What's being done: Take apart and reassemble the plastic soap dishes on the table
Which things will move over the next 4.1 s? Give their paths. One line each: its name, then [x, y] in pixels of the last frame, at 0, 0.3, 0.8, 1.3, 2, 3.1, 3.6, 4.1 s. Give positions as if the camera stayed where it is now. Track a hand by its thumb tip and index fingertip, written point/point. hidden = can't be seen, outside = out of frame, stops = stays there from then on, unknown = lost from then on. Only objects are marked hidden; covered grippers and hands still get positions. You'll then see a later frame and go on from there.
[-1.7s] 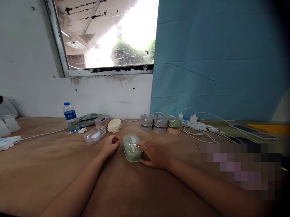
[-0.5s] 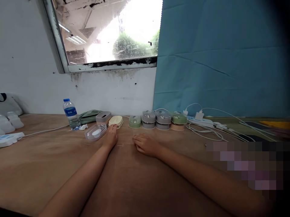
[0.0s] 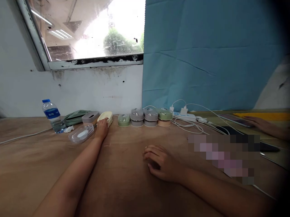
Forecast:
cream soap dish base: [105, 116] [132, 133] [136, 152] [136, 151] [137, 158] [135, 158] [136, 166] [133, 168]
gray slotted soap dish insert: [91, 116] [91, 116] [91, 116] [91, 114] [138, 150] [137, 149] [137, 157] [137, 158]
clear lid with round sticker: [81, 133] [81, 133] [81, 133] [81, 133] [81, 133] [85, 132] [105, 120] [128, 136]
left hand: [108, 124]/[109, 120] [119, 140]/[121, 135] [99, 123]/[100, 119] [94, 118]/[93, 116] [125, 159]/[131, 155] [87, 132]/[87, 129] [95, 124]/[90, 123] [120, 146]/[114, 143]
right hand: [152, 165]/[145, 162] [153, 161]/[147, 155] [149, 164]/[142, 157] [149, 164]/[142, 156] [148, 167]/[140, 145] [145, 162]/[141, 146] [149, 171]/[140, 149] [139, 169]/[141, 137]

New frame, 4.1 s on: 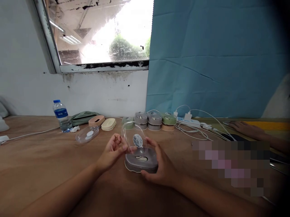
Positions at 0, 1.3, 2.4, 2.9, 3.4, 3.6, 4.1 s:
gray slotted soap dish insert: [141, 160] [139, 160] hidden [127, 118] stops
clear lid with round sticker: [135, 137] [140, 157] hidden [127, 115] stops
left hand: [126, 147]/[121, 143] [125, 156]/[125, 145] unknown
right hand: [143, 170]/[146, 139] [150, 178]/[140, 149] [143, 160]/[140, 138] [152, 167]/[144, 153] [153, 166]/[145, 153] stops

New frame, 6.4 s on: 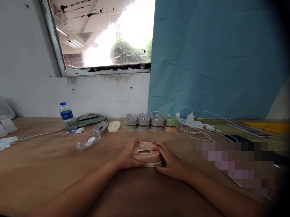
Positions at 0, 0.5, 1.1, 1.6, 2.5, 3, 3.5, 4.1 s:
clear lid with round sticker: [88, 140] [88, 140] [88, 136] [127, 136] [145, 149] [145, 150] stops
left hand: [146, 168]/[141, 144] [108, 136]/[106, 134] [95, 128]/[94, 129] [115, 129]/[118, 130] [139, 162]/[135, 154] [137, 158]/[133, 151] [129, 144]/[129, 139] [116, 136]/[115, 130]
right hand: [157, 165]/[152, 152] [161, 166]/[153, 154] [159, 167]/[154, 157] [158, 165]/[154, 148] [152, 166]/[156, 140] [157, 165]/[153, 144] [157, 165]/[153, 147] [153, 163]/[148, 146]

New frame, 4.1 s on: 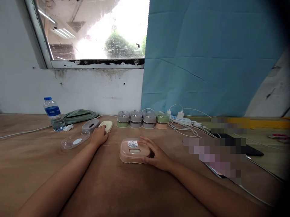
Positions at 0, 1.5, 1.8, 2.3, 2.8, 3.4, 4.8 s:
cream soap dish base: [135, 159] [129, 159] [123, 156] hidden hidden hidden hidden
pink slotted soap dish insert: [135, 151] [128, 151] [122, 146] [122, 143] [124, 147] [126, 146] [111, 122]
clear lid with round sticker: [135, 148] [127, 146] [122, 142] [123, 140] [124, 143] [125, 142] [111, 119]
cream soap dish base: [106, 126] [91, 144] stops
left hand: [107, 133]/[106, 128] [125, 169]/[122, 141] [128, 164]/[124, 141] [126, 154]/[122, 139] [125, 152]/[123, 138] [128, 158]/[125, 141] [114, 127]/[107, 119]
right hand: [142, 159]/[138, 143] [137, 166]/[133, 143] [138, 172]/[129, 150] [141, 162]/[135, 154] [141, 159]/[135, 146] [141, 158]/[135, 145] [142, 159]/[138, 151]

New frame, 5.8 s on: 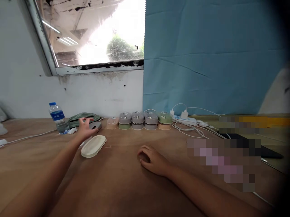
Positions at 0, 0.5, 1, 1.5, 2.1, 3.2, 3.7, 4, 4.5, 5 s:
cream soap dish base: [94, 146] [91, 143] [135, 146] [130, 152] [131, 148] [132, 157] stops
gray slotted soap dish insert: [95, 127] [95, 127] [95, 127] [95, 127] [95, 127] [95, 127] [95, 127] [94, 128] [91, 124] [134, 147]
clear lid with round sticker: [83, 143] [83, 143] [83, 143] [83, 143] [77, 141] [133, 141] [153, 133] [156, 137] stops
left hand: [99, 130]/[95, 122] [101, 148]/[100, 149] [133, 154]/[134, 151] [120, 145]/[121, 141] [89, 140]/[86, 141] [126, 143]/[127, 147] [101, 135]/[101, 128] [98, 132]/[91, 128] [96, 128]/[90, 128] [127, 159]/[127, 142]
right hand: [144, 160]/[139, 156] [143, 160]/[139, 158] [146, 154]/[141, 146] [145, 159]/[139, 151] [144, 154]/[142, 152] [135, 160]/[144, 136] [153, 140]/[160, 128] [154, 143]/[160, 133] [154, 144]/[159, 135] [147, 160]/[139, 144]

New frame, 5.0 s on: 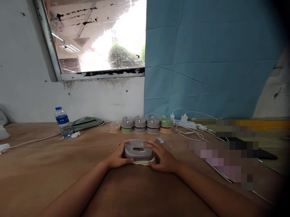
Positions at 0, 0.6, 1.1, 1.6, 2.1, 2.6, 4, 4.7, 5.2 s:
cream soap dish base: [141, 161] [141, 161] [141, 159] [141, 159] [140, 160] [142, 164] [142, 166] stops
gray slotted soap dish insert: [139, 150] [140, 150] [140, 150] [140, 150] [140, 153] [141, 156] [141, 158] stops
clear lid with round sticker: [159, 142] [159, 142] [159, 142] [159, 142] [159, 142] [156, 139] [142, 154] stops
left hand: [132, 161]/[131, 145] [132, 159]/[129, 143] [133, 160]/[129, 145] [133, 159]/[129, 145] [133, 165]/[131, 149] [132, 169]/[131, 150] [132, 170]/[130, 148] [132, 171]/[130, 147] [133, 172]/[134, 151]
right hand: [151, 163]/[143, 147] [150, 165]/[143, 148] [151, 163]/[144, 149] [150, 162]/[145, 149] [150, 156]/[147, 146] [157, 145]/[160, 134] [150, 166]/[143, 148] [148, 170]/[142, 149] [151, 172]/[142, 149]

